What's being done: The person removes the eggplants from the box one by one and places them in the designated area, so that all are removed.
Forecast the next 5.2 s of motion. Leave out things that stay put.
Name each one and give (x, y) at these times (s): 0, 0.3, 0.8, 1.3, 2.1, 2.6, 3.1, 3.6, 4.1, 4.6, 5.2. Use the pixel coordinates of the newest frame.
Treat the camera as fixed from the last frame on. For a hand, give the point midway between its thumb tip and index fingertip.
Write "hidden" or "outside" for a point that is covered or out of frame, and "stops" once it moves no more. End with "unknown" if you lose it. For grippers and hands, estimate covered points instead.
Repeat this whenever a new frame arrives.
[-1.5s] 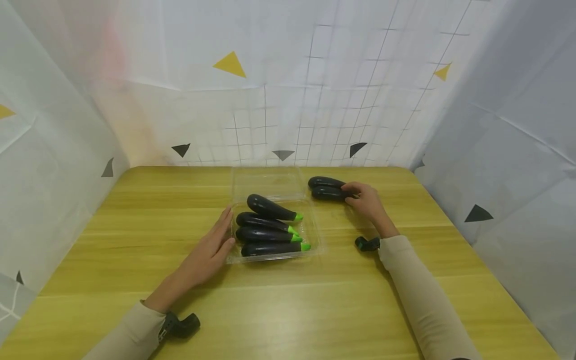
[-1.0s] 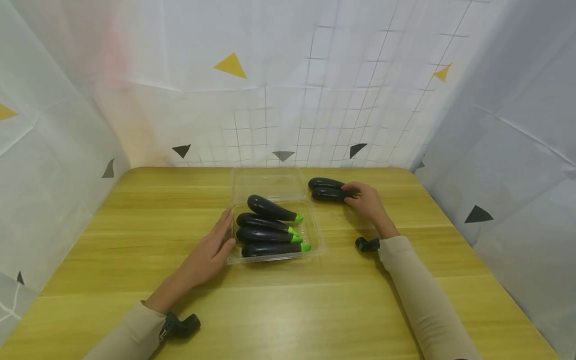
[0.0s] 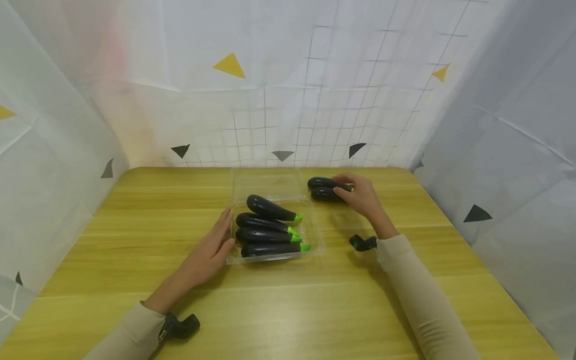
dark purple eggplant with green stem: (271, 209) (271, 209) (271, 209) (271, 209) (271, 209) (269, 209) (267, 210) (266, 209) (266, 206) (269, 203) (287, 195)
right hand: (339, 184) (336, 180) (315, 182) (292, 189) (280, 202) (277, 207) (274, 209) (273, 208) (276, 203) (279, 201) (297, 193)

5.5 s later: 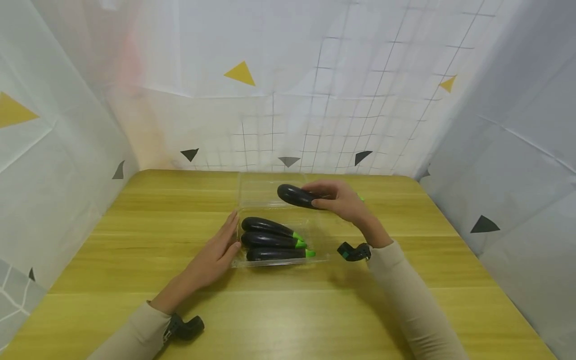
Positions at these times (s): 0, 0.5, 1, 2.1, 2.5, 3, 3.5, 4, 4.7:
dark purple eggplant with green stem: (302, 198) (313, 198) (323, 197) (340, 200) (341, 203) (341, 206) (341, 209) stops
right hand: (312, 197) (323, 197) (333, 197) (350, 199) (351, 202) (350, 207) stops

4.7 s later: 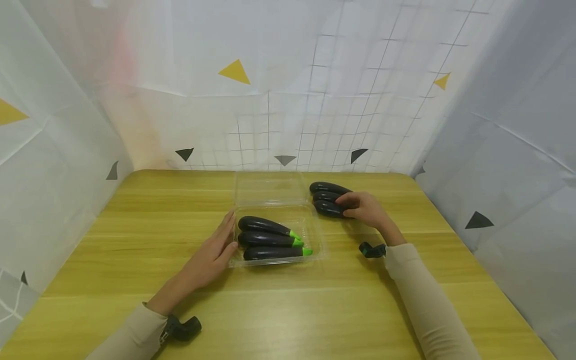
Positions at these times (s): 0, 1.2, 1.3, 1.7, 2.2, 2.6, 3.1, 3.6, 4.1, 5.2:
right hand: (346, 208) (348, 190) (347, 190) (334, 192) (311, 194) (293, 203) (282, 211) (274, 218) stops

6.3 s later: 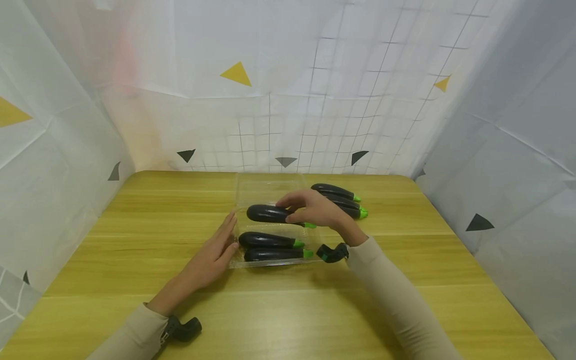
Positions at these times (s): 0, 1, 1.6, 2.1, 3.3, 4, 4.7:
dark purple eggplant with green stem: (276, 214) (292, 212) (298, 209) (305, 207) (327, 206) (336, 207) (343, 209)
right hand: (286, 213) (303, 212) (310, 209) (316, 207) (338, 206) (348, 206) (355, 208)

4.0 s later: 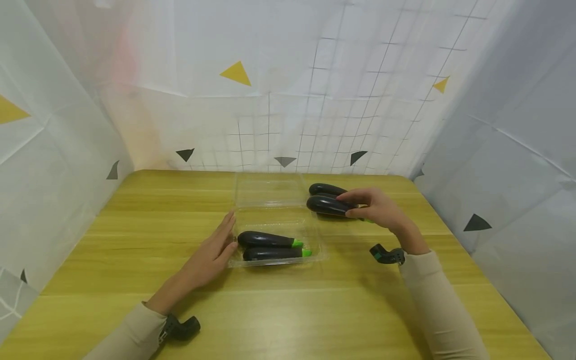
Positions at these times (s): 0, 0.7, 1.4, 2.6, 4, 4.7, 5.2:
dark purple eggplant with green stem: (336, 207) (344, 208) (347, 211) (343, 219) stops
right hand: (347, 206) (354, 208) (356, 210) (352, 219) (353, 218) (333, 203) (306, 207)

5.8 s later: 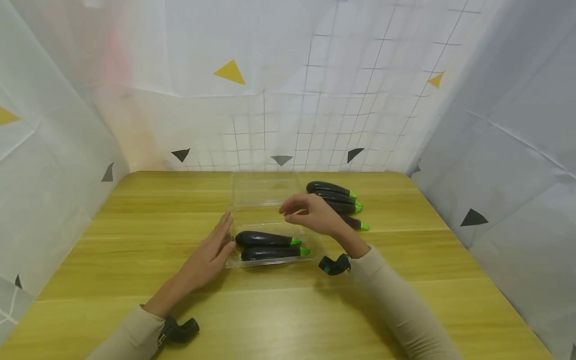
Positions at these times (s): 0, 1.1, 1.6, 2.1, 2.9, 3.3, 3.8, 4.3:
right hand: (289, 216) (276, 227) (274, 233) (271, 237) (271, 232) (272, 229) (273, 226) (273, 223)

